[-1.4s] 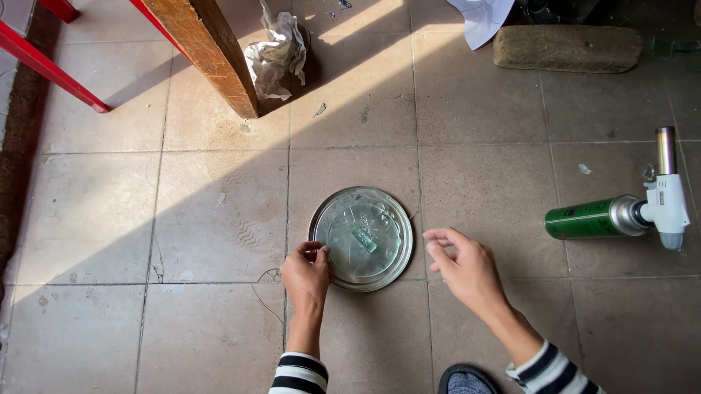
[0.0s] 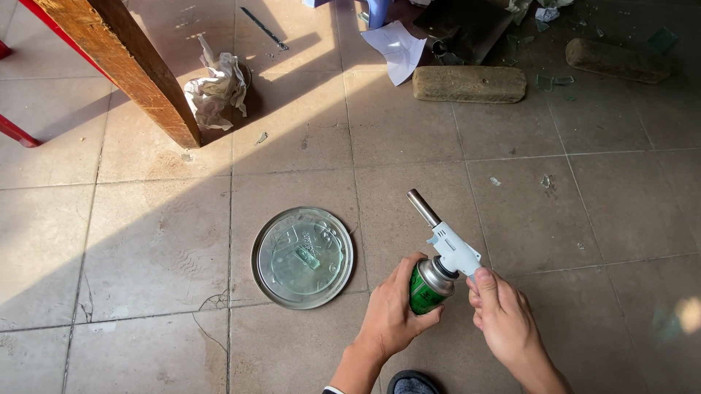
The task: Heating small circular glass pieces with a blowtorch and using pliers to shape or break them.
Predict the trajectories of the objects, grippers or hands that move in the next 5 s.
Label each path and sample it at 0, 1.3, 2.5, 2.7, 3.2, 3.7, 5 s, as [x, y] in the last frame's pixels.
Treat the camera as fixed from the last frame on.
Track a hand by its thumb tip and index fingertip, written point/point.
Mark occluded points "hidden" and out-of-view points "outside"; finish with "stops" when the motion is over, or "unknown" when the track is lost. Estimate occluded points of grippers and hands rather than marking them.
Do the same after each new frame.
blowtorch with green gas canister: [440, 274] [444, 276] [444, 276] [445, 276] [447, 284] [398, 313] [394, 326]
left hand: [440, 311]/[428, 263] [448, 318]/[432, 266] [448, 315]/[430, 271] [449, 315]/[431, 270] [458, 324]/[436, 276] [301, 340]/[296, 336] [449, 385]/outside
right hand: [482, 269]/[468, 299] [450, 265]/[434, 243] [474, 276]/[480, 283] [474, 277]/[481, 286] [461, 289]/[464, 265] [376, 297]/[378, 304] [369, 309]/[372, 327]

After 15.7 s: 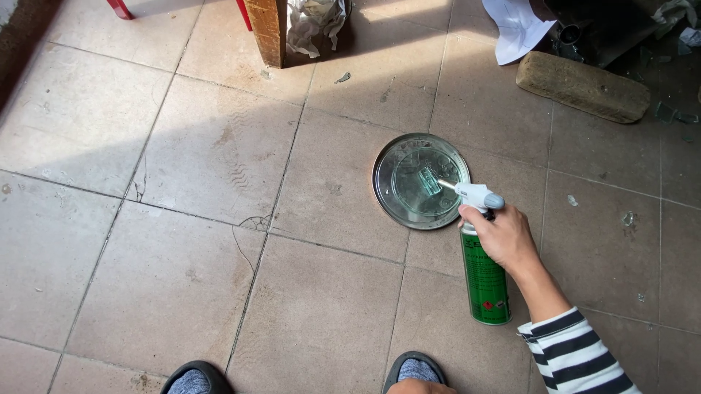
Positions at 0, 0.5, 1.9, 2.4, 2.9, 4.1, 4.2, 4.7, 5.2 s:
blowtorch with green gas canister: [476, 235] [516, 264] hidden hidden [577, 257] stops
blue-handled pliers: hidden hidden hidden hidden hidden [482, 269] [487, 294] [501, 285] [467, 189]
right hand: [453, 211]/[469, 219] [515, 241]/[505, 248] unknown

